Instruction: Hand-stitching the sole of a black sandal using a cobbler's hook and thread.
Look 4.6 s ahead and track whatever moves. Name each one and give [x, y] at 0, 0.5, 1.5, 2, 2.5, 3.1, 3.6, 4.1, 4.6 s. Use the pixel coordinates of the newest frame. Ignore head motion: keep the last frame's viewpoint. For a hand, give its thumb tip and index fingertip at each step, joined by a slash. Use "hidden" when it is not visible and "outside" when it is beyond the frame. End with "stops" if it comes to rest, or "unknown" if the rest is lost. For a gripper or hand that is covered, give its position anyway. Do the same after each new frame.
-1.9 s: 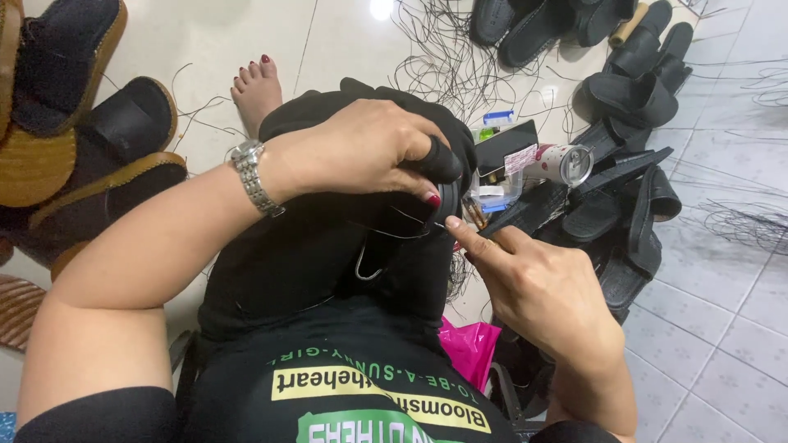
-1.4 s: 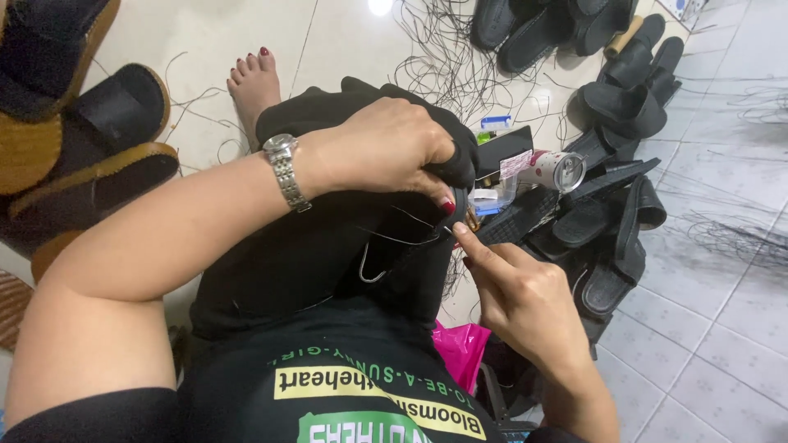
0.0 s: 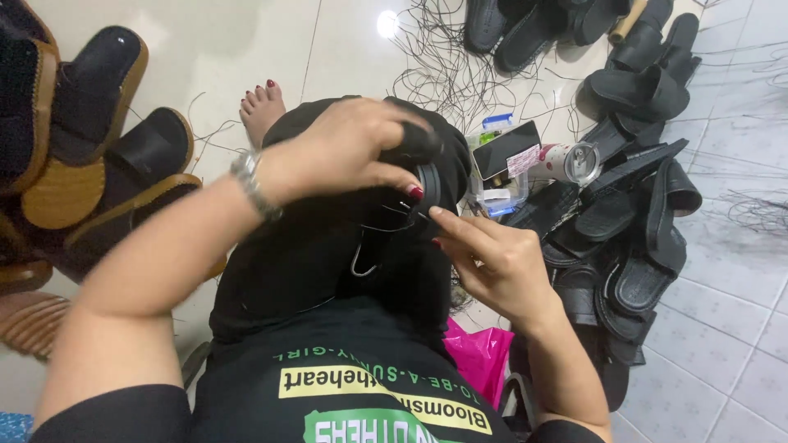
black sandal: [409, 207] [417, 202] [416, 216] [423, 224] [406, 209] [393, 209] [388, 190] [404, 202] [404, 202]
cobbler's hook with wooden handle: [441, 224] [442, 224] [501, 262] [508, 245] [583, 273] [440, 166] [430, 200] [441, 254] [443, 253]
black stitching thread: [389, 228] [404, 233] [445, 253] [441, 240] [371, 196] [368, 243] [371, 193] [390, 236] [392, 229]
left hand: [424, 194]/[391, 153] [376, 259]/[394, 245] [410, 234]/[416, 194] [403, 227]/[403, 213] [301, 166]/[288, 158] [358, 280]/[342, 287] [364, 248]/[356, 245] [379, 226]/[342, 232] [389, 199]/[347, 217]
right hand: [447, 238]/[434, 214] [452, 237]/[446, 218] [449, 269]/[454, 265] [473, 249]/[475, 250] [582, 238]/[590, 246] [409, 168]/[414, 133] [399, 192]/[412, 150] [407, 234]/[406, 240] [412, 229]/[413, 239]

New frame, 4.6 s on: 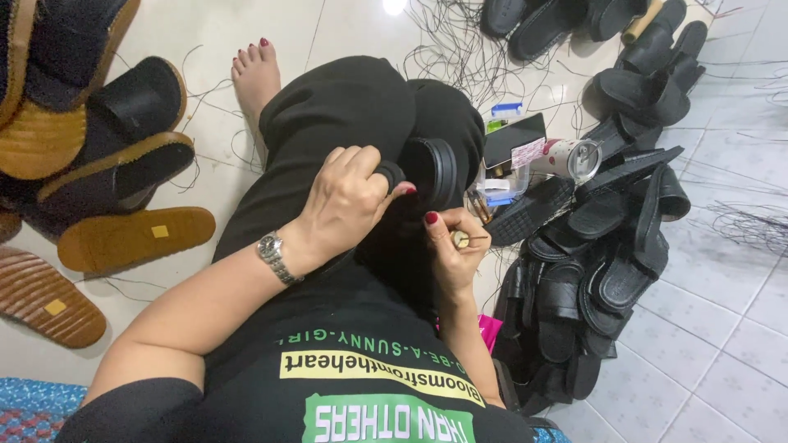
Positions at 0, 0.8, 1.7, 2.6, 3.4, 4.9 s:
cobbler's hook with wooden handle: [461, 239] [472, 230] [465, 223] [449, 220] [434, 224] [420, 274]
black stitching thread: [419, 209] [370, 191] [420, 207] [420, 207] [411, 216] [396, 226]
left hand: [415, 180]/[370, 195] [57, 87]/[20, 99] [409, 211]/[429, 152] [410, 220]/[421, 154] [397, 223]/[399, 207] [384, 228]/[378, 217]
right hand: [432, 213]/[431, 222] [476, 247]/[462, 210] [468, 245]/[451, 202] [456, 237]/[440, 208] [439, 237]/[431, 218] [412, 238]/[410, 241]

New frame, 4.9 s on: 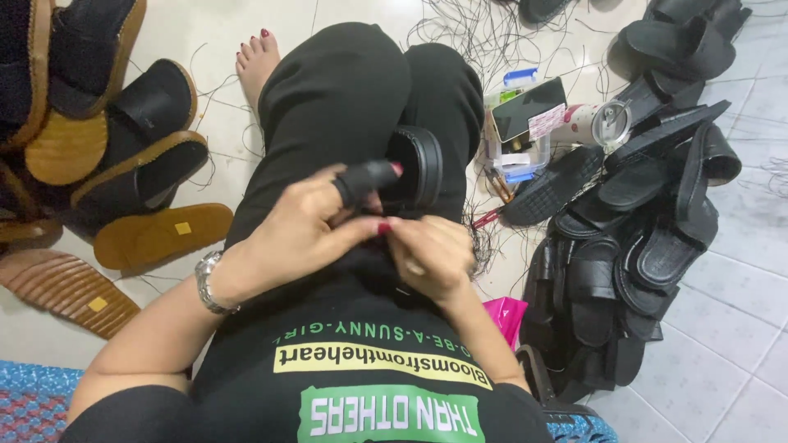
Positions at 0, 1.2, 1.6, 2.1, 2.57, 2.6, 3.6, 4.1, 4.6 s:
cobbler's hook with wooden handle: [415, 265] [452, 222] [454, 220] [458, 217] [455, 232] [452, 230] [421, 215] [423, 218] [498, 287]
black stitching thread: [384, 217] [405, 196] [398, 248] [405, 210] [405, 210] [405, 210] [397, 210] [393, 211] [423, 233]
left hand: [368, 221]/[362, 210] [395, 170]/[348, 193] [357, 206]/[338, 194] [234, 133]/[176, 94] [402, 214]/[400, 157] [403, 213]/[399, 158] [384, 224]/[358, 195] [375, 221]/[386, 202] [383, 230]/[396, 205]
right hand: [404, 228]/[401, 231] [414, 200]/[419, 209] [419, 334]/[389, 323] [458, 231]/[431, 198] [452, 245]/[429, 198] [452, 244]/[427, 199] [437, 240]/[417, 212] [434, 232]/[423, 212] [492, 299]/[455, 249]

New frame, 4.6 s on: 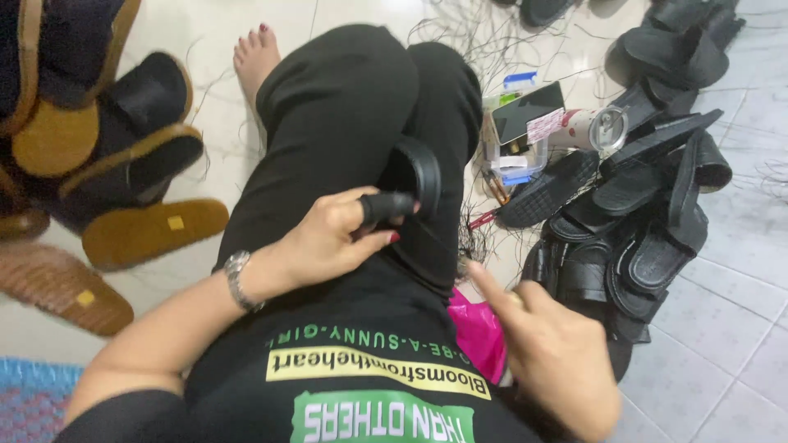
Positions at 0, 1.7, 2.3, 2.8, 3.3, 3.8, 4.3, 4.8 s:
black sandal: [414, 182] [432, 191] [402, 188] [404, 167] [414, 172] [414, 172] [414, 172] [411, 181]
cobbler's hook with wooden handle: [507, 297] [513, 249] [637, 280] [424, 203] [458, 235] [457, 227] [458, 242] [459, 235]
black stitching thread: [433, 239] [444, 226] [341, 181] [338, 182] [399, 204] [414, 192] [364, 192] [403, 211]
left hand: [393, 234]/[408, 209] [412, 217]/[404, 199] [169, 92]/[137, 99] [394, 208]/[369, 224] [390, 216]/[336, 233] [396, 159]/[412, 170] [117, 109]/[141, 115] [402, 225]/[391, 165]
right hand: [499, 308]/[466, 256] [476, 251]/[492, 264] [661, 262]/[651, 274] [408, 177]/[419, 137] [417, 228]/[422, 226] [425, 204]/[423, 216] [456, 271]/[437, 227] [463, 249]/[433, 202]

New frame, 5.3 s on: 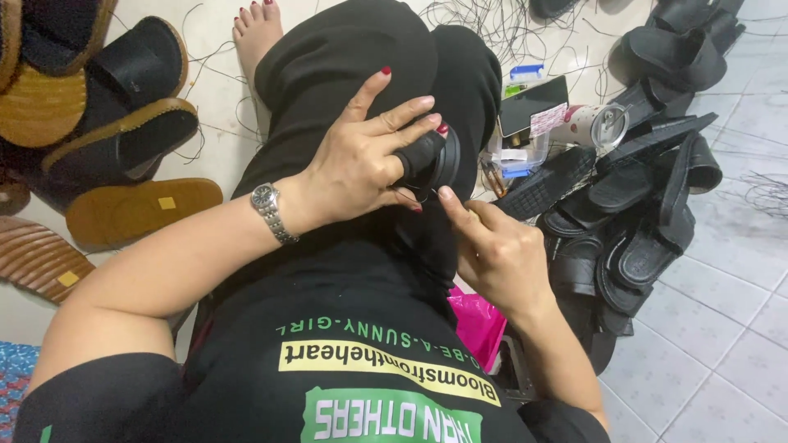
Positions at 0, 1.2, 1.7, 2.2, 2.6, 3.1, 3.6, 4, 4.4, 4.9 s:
black sandal: [433, 170] [426, 174] [426, 174] [422, 181] [423, 180] [417, 175] stops
cobbler's hook with wooden handle: [465, 212] [436, 219] [457, 235] [479, 265] [474, 257] [437, 262] [445, 251] [451, 243] [461, 230] [453, 230]
black stitching thread: [416, 197] [401, 208] [420, 216] [433, 238] [422, 232] [393, 248] [382, 192] [409, 217] [416, 200] [371, 196]
left hand: [418, 198]/[415, 159] [387, 244]/[385, 234] [401, 228]/[410, 210] [404, 216]/[410, 191] [410, 216]/[412, 189] [375, 263]/[371, 247] [211, 99]/[201, 74] [388, 188]/[381, 200] [401, 163]/[404, 178] [48, 55]/[28, 57]
right hand: [465, 231]/[445, 190] [448, 239]/[441, 215] [468, 253]/[442, 220] [438, 260]/[447, 254] [433, 265]/[438, 266] [406, 244]/[399, 227] [695, 253]/[703, 255] [417, 227]/[418, 233] [424, 212]/[425, 220] [458, 252]/[438, 209]

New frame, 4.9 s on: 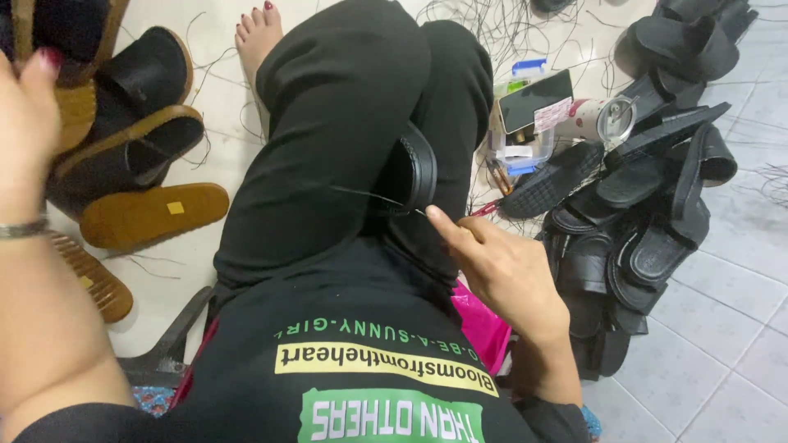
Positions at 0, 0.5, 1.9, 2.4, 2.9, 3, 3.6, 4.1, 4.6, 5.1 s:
cobbler's hook with wooden handle: [451, 229] [462, 233] [425, 220] [421, 220] [470, 263] [505, 287] [469, 266] [445, 263] [736, 314] [449, 241]
black stitching thread: [369, 194] [405, 211] hidden [385, 212] [412, 237] [437, 237] [415, 238] [387, 230] [355, 188] [404, 226]
left hand: [39, 59]/[19, 62] [404, 213]/[388, 177] [398, 209]/[408, 167] [377, 242]/[395, 231] [394, 240]/[401, 220] [384, 232]/[400, 212] [399, 221]/[401, 192] [369, 254]/[364, 247] [120, 60]/[99, 85] [387, 196]/[355, 208]
right hand: [456, 251]/[434, 208] [470, 255]/[436, 198] [437, 236]/[428, 213] [430, 238]/[424, 215] [477, 286]/[443, 236] [497, 316]/[482, 266] [434, 273]/[438, 277] [412, 262]/[409, 238] [744, 279]/[764, 292] [411, 232]/[416, 234]

